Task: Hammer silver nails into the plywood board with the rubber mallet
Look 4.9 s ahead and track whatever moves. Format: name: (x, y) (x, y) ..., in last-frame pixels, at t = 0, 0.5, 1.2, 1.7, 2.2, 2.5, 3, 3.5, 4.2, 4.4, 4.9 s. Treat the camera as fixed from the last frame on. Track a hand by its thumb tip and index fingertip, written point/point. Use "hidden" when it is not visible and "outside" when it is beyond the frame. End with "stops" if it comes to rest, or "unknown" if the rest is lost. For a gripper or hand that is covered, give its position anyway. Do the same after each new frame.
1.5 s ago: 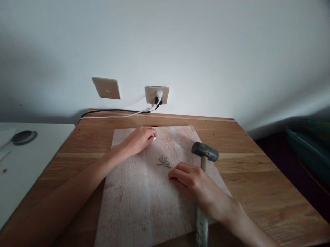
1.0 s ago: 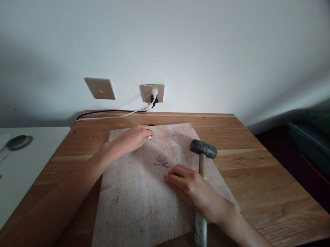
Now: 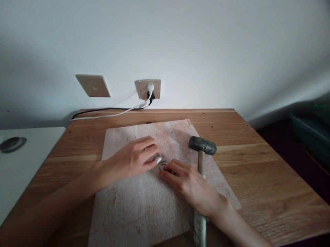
left hand: (158, 155)/(157, 158) (151, 172)/(153, 176) (151, 170)/(156, 174) stops
right hand: (165, 179)/(162, 183) (165, 180)/(160, 179) (164, 180)/(161, 179) (164, 179)/(160, 177) (164, 178)/(160, 177) (164, 178)/(160, 176) (164, 178)/(160, 178) (166, 173)/(161, 173) (169, 168)/(165, 170) stops

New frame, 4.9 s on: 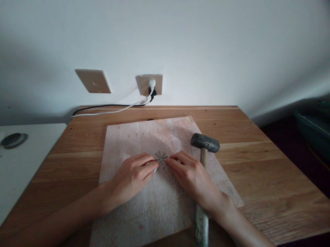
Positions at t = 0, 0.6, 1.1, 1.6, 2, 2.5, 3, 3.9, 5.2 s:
plywood board: (156, 174) (156, 174) (156, 174) (156, 174) (156, 174) (156, 174) (153, 171) (89, 178) (77, 184)
rubber mallet with black head: (204, 176) (204, 176) (204, 176) (204, 176) (204, 176) (204, 177) (209, 170) (142, 181) (114, 181)
bunch of silver nails: (161, 159) (161, 159) (161, 159) (184, 191) stops
left hand: (153, 166)/(159, 169) (154, 166)/(159, 169) (153, 166)/(159, 169) (153, 168)/(158, 166) (128, 155)/(134, 150) (122, 186)/(125, 176) (131, 237)/(147, 214) (42, 245)/(61, 215) unknown
right hand: (170, 166)/(166, 169) (170, 166)/(166, 169) (170, 166)/(166, 170) (171, 162)/(166, 161) (188, 165)/(189, 155) (201, 170)/(196, 160) (203, 170)/(197, 156) (135, 183)/(137, 165) (116, 180)/(118, 165)

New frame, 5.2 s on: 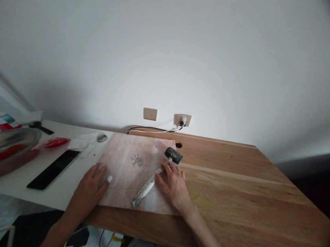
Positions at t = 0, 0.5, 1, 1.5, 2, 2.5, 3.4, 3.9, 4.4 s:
plywood board: (138, 168) (138, 167) (147, 169) (189, 184) (191, 187) (188, 189) stops
rubber mallet with black head: (158, 173) (233, 194) (233, 194) (233, 194) (233, 194) (233, 194) (233, 194) (232, 194) (254, 189)
silver nail: hidden hidden hidden hidden (193, 172) (193, 172) (193, 172) (192, 170) (212, 159)
right hand: (158, 174)/(159, 165) (172, 189)/(170, 177) (185, 196)/(180, 186) (243, 207)/(239, 199) (247, 209)/(242, 202) (248, 210)/(242, 203) (245, 201)/(241, 196) (226, 192)/(222, 184) (249, 190)/(243, 183)

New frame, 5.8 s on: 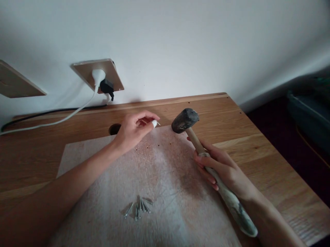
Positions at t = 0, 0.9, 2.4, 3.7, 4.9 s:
rubber mallet with black head: (206, 159) (201, 159) (200, 160) (199, 159) (209, 162)
silver nail: (158, 123) (160, 135) (135, 149) (136, 140) (172, 143)
left hand: (157, 123)/(160, 121) (159, 134)/(163, 134) (131, 146)/(135, 151) (134, 139)/(139, 143) (168, 141)/(176, 143)
right hand: (193, 155)/(186, 147) (191, 154)/(188, 154) (189, 154)/(185, 149) (189, 155)/(186, 150) (191, 155)/(184, 147)

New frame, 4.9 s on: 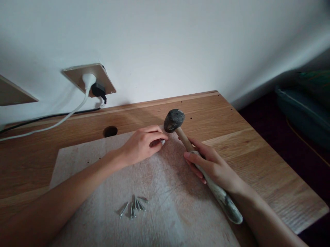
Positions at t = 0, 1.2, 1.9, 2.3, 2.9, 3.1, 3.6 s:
rubber mallet with black head: (196, 156) (195, 157) (193, 164) stops
left hand: (162, 141)/(168, 142) (163, 142)/(166, 139) (163, 142)/(163, 142) (163, 141)/(162, 144) (162, 141)/(162, 144) (161, 141)/(162, 144) (161, 143)/(165, 145)
right hand: (182, 152)/(177, 145) (181, 157)/(181, 141) (184, 177)/(191, 158) (185, 176)/(190, 159) (186, 179)/(190, 160) (185, 178)/(190, 160) (183, 175)/(186, 170)

